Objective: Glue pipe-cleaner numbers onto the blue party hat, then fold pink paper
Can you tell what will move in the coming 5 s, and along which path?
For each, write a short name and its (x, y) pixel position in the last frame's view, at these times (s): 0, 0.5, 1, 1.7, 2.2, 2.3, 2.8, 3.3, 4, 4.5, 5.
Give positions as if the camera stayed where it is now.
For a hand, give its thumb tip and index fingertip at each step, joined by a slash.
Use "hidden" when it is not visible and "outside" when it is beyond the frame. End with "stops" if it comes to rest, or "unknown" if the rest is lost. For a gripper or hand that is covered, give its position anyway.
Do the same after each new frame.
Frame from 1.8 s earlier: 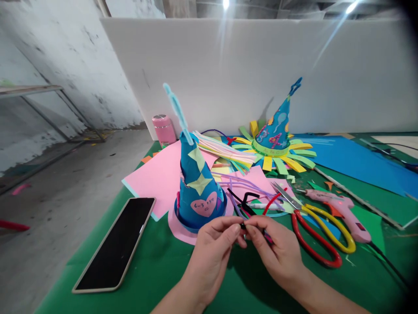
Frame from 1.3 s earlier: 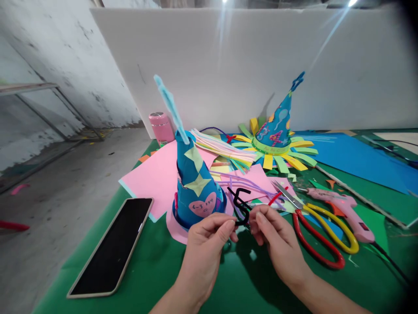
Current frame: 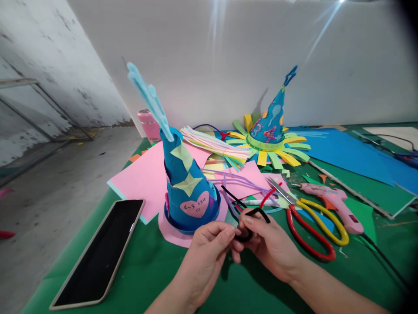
black pipe-cleaner number: (248, 225) (244, 227) (242, 226) (233, 219) (234, 226) (234, 222) (231, 217) (236, 214) (240, 218) (240, 212) (236, 214)
left hand: (235, 229)/(239, 237) (244, 236)/(243, 244) (244, 241)/(242, 248) (240, 234)/(239, 244) (245, 244)/(240, 256) (242, 238)/(238, 248) (241, 234)/(240, 243) (235, 228)/(235, 221) (238, 239)/(239, 245) (227, 223)/(239, 223) (240, 230)/(237, 242)
right hand: (244, 219)/(245, 229) (237, 222)/(241, 238) (236, 231)/(243, 240) (235, 225)/(241, 234) (237, 235)/(249, 243) (238, 227)/(245, 236) (234, 221)/(241, 235) (241, 215)/(248, 229) (244, 219)/(253, 231) (243, 211)/(250, 227) (241, 217)/(248, 231)

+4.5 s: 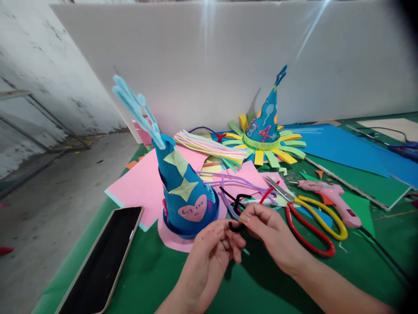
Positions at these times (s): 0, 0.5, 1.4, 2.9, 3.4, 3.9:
black pipe-cleaner number: (238, 214) (234, 216) (231, 230) (238, 250) (240, 251) (235, 250)
left hand: (225, 226)/(238, 225) (238, 232)/(236, 244) (228, 229)/(228, 238) (233, 231)/(233, 242) (233, 230)/(232, 244) (232, 228)/(234, 240)
right hand: (241, 213)/(249, 228) (239, 219)/(246, 232) (241, 222)/(240, 232) (238, 227)/(235, 232) stops

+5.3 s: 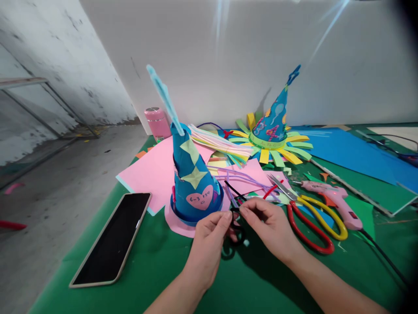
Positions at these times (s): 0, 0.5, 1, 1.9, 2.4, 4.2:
black pipe-cleaner number: (236, 228) (234, 220) (234, 216) (236, 222) (245, 223) (235, 232)
left hand: (232, 214)/(238, 222) (232, 214)/(230, 223) (231, 218)/(232, 222) (239, 226)/(237, 237) (249, 234)/(249, 244) (239, 224)/(232, 229)
right hand: (242, 210)/(242, 217) (245, 207)/(244, 221) (241, 222)/(246, 232) (244, 223)/(236, 209) (242, 225)/(231, 221) unknown

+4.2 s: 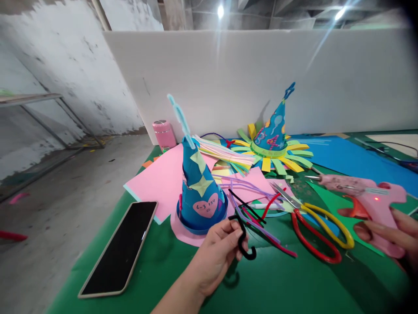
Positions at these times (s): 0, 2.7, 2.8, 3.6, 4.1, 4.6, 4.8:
pink hot glue gun: hidden hidden (310, 236) (306, 233) (303, 231) (299, 229) (298, 229)

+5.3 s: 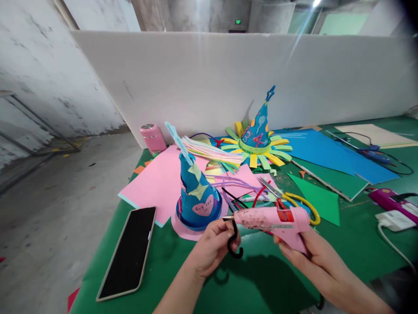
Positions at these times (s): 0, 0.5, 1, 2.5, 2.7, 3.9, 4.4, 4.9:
pink hot glue gun: (277, 222) (280, 223) (283, 221) (286, 224) (286, 223) (287, 234) (287, 229) (289, 238)
right hand: (284, 246)/(273, 231) (286, 247)/(275, 231) (287, 246)/(277, 230) (292, 249)/(282, 228) (292, 248)/(281, 231) (296, 262)/(285, 241) (293, 255)/(281, 233) (299, 265)/(286, 246)

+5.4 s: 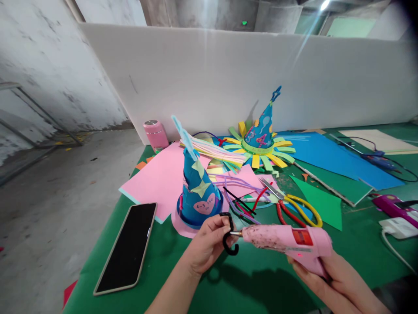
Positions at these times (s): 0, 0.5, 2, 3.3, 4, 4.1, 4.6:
pink hot glue gun: (292, 242) (293, 241) (283, 245) (289, 253) (292, 253) (293, 253) (294, 249)
right hand: (301, 271)/(289, 249) (303, 269)/(292, 252) (293, 275)/(281, 253) (298, 286)/(286, 269) (301, 285)/(291, 266) (302, 284)/(293, 265) (305, 281)/(294, 256)

